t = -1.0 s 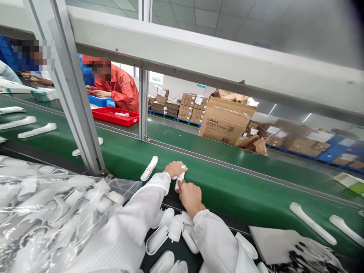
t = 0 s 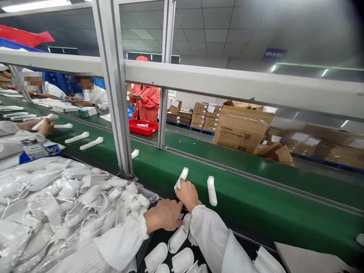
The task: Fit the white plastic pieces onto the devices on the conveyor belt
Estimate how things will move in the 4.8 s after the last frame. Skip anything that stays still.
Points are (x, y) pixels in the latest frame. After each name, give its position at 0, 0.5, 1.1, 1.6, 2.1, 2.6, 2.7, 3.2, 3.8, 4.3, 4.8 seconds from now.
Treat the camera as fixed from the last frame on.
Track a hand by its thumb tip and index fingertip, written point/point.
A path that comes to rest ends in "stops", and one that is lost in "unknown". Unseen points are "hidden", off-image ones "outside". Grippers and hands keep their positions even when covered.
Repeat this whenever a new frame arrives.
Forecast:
white handheld device: (181, 179) (194, 176) (203, 178) (210, 180) (216, 184) (227, 186) (229, 186) (228, 168) (264, 205) stops
white handheld device: (135, 154) (135, 154) (135, 154) (135, 154) (135, 154) (135, 154) (135, 154) (135, 154) (135, 154) (179, 176) (185, 178)
white plastic cover: hidden (190, 165) (202, 173) (208, 173) (215, 174) (222, 177) (224, 178) (214, 167) (180, 178) (178, 182) (186, 185)
white plastic cover: hidden hidden hidden hidden (211, 197) (218, 196) (220, 195) hidden hidden hidden hidden
left hand: (184, 226)/(180, 212) (189, 165)/(189, 168) (201, 172)/(200, 175) (207, 172)/(206, 175) (213, 174)/(212, 176) (220, 176)/(219, 178) (222, 177)/(221, 179) (218, 168)/(217, 170) (180, 160)/(177, 157) (183, 171)/(181, 168) (190, 172)/(188, 170)
right hand: (179, 188)/(180, 183) (186, 191)/(187, 182) (195, 196)/(192, 190) (206, 196)/(203, 191) (210, 199)/(209, 196) (217, 203)/(216, 194) (219, 202)/(217, 193) (220, 174)/(216, 170) (179, 174)/(182, 173) (176, 188)/(178, 181) (186, 193)/(185, 184)

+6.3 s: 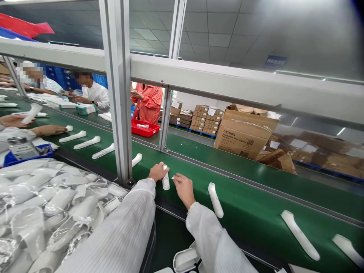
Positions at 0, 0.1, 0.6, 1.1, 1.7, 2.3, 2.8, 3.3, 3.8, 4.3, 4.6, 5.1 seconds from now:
white handheld device: (166, 178) (166, 179) (171, 181) (178, 186) (190, 193) (254, 227) stops
white handheld device: (136, 159) (136, 159) (136, 159) (136, 159) (136, 159) (157, 177) (161, 181) (171, 183) (179, 183) (189, 190) (196, 193) (206, 198)
white handheld device: hidden hidden hidden hidden hidden hidden (138, 168) (138, 168) (138, 168) (138, 168) (138, 168) (168, 178)
white plastic cover: (173, 177) (170, 178) (176, 188) (181, 191) (190, 198) hidden hidden hidden hidden hidden hidden hidden
white plastic cover: hidden hidden hidden hidden hidden hidden (181, 188) (176, 179) (181, 189) (189, 194) (194, 196) hidden
left hand: (168, 168)/(164, 168) (169, 168)/(165, 169) (175, 171)/(172, 170) (182, 173)/(178, 173) (187, 172)/(182, 168) (166, 171)/(165, 167) (172, 175)/(170, 170) (176, 172)/(174, 171) (182, 173)/(180, 172) (190, 176)/(187, 175) (195, 177)/(192, 176) (172, 168)/(170, 164)
right hand: (175, 180)/(171, 177) (172, 181)/(167, 179) (175, 190)/(174, 183) (182, 199)/(178, 193) (194, 210)/(186, 200) unknown

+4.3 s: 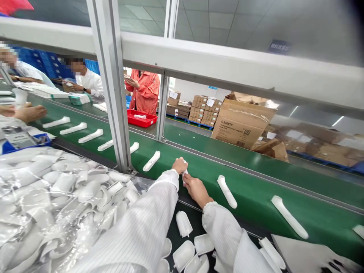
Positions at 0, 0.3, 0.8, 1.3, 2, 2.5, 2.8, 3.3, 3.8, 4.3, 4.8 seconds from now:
white handheld device: (184, 173) (191, 175) (199, 177) stops
white handheld device: (151, 161) (151, 161) (164, 163) (166, 169) (175, 170) (182, 173) (187, 171) (267, 198) stops
white handheld device: (134, 148) (134, 148) (134, 148) (134, 148) (134, 148) (134, 148) (134, 148) (165, 170) (172, 169) (181, 172) (194, 171)
white handheld device: hidden hidden hidden hidden (131, 151) (131, 151) (131, 151) (131, 151) (131, 151) (131, 151) (169, 164)
white plastic cover: hidden hidden (180, 225) (181, 196) (178, 178) (184, 180) hidden hidden hidden hidden hidden
white plastic cover: hidden hidden hidden hidden hidden hidden hidden (176, 206) (179, 168) (185, 180) hidden
left hand: (187, 163)/(184, 163) (191, 164)/(188, 164) (169, 156)/(167, 153) (175, 161)/(173, 160) (182, 163)/(179, 161) (188, 165)/(186, 163) (191, 161)/(187, 156) (176, 159)/(176, 159) (180, 161)/(180, 161) (187, 163)/(186, 163) (177, 155)/(173, 155)
right hand: (186, 185)/(180, 177) (192, 186)/(185, 180) (187, 215)/(174, 210) (186, 191)/(178, 192) (179, 182)/(179, 176) (185, 186)/(185, 179) (185, 189)/(181, 183) (179, 201)/(171, 205) (183, 174)/(177, 168) (186, 185)/(180, 179) (209, 237)/(208, 233)

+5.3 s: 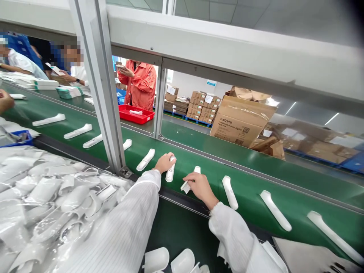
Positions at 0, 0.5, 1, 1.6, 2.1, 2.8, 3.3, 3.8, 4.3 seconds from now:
white handheld device: (171, 169) (175, 174) (185, 176) (196, 177) (306, 219) stops
white handheld device: (146, 159) (146, 159) (146, 159) (146, 159) (176, 174) (186, 177) (195, 178) (205, 180) (217, 186)
white plastic cover: (186, 187) (179, 178) (189, 180) (195, 181) hidden hidden hidden hidden hidden
white plastic cover: hidden hidden hidden hidden hidden (192, 178) (194, 187) (204, 187) (214, 188)
left hand: (175, 159)/(174, 158) (181, 161)/(180, 161) (188, 164)/(187, 163) (197, 167)/(195, 165) (186, 161)/(183, 156) (189, 165)/(186, 165) (197, 167)/(194, 167) (203, 169)/(200, 169) (213, 170)/(207, 161)
right hand: (191, 181)/(183, 181) (182, 180)/(176, 175) (190, 180)/(187, 176) (195, 191)/(189, 188) (187, 254)/(171, 238) (199, 176)/(193, 173) (200, 195)/(192, 186) (207, 196)/(203, 188) (217, 193)/(214, 183)

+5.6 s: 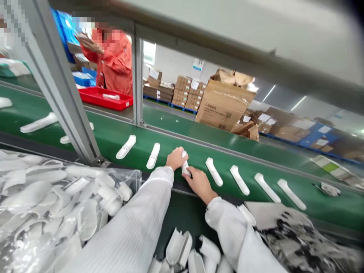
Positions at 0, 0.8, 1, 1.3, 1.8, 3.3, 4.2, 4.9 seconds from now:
white handheld device: (185, 163) (204, 172) stops
white handheld device: (153, 155) (165, 162) (168, 163) (174, 163) (182, 166) (234, 177) stops
white handheld device: (126, 146) (126, 146) (126, 146) (126, 146) (126, 146) (180, 164) (211, 168) (211, 168)
white handheld device: hidden (105, 135) (105, 135) (105, 135) (105, 135) (105, 135) (105, 135) (167, 157)
white plastic cover: hidden (210, 253) (200, 215) (175, 168) (182, 172) hidden hidden hidden
left hand: (186, 157)/(183, 155) (171, 149)/(169, 148) (172, 152)/(170, 153) (176, 152)/(172, 153) (183, 154)/(179, 155) (180, 155)/(178, 153) (187, 153)/(185, 149) (165, 152)/(164, 148)
right hand: (184, 176)/(186, 174) (214, 265)/(197, 245) (199, 217)/(192, 202) (174, 171)/(177, 167) (182, 179)/(180, 169) (196, 195)/(192, 183) (187, 190)/(181, 182) (165, 232)/(160, 232)

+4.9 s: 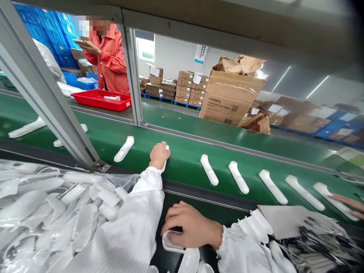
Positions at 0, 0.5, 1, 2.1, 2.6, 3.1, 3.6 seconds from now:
white handheld device: (164, 158) (178, 164) (188, 165) (199, 164) (216, 173) stops
white handheld device: (124, 149) (124, 149) (124, 149) (124, 149) (175, 158) (178, 164) (190, 167)
white plastic cover: (173, 242) (192, 175) (194, 176) (196, 169) hidden hidden hidden
white plastic cover: hidden hidden hidden hidden hidden (178, 204) (188, 176)
left hand: (167, 151)/(166, 146) (179, 152)/(176, 151) (185, 154)/(184, 152) (193, 156)/(191, 154) (182, 141)/(180, 137) (178, 152)/(179, 149) (186, 154)/(184, 152)
right hand: (168, 238)/(163, 238) (195, 181)/(190, 171) (194, 181)/(193, 173) (197, 179)/(194, 170) (186, 220)/(182, 216) (184, 199)/(179, 199) (193, 181)/(187, 176)

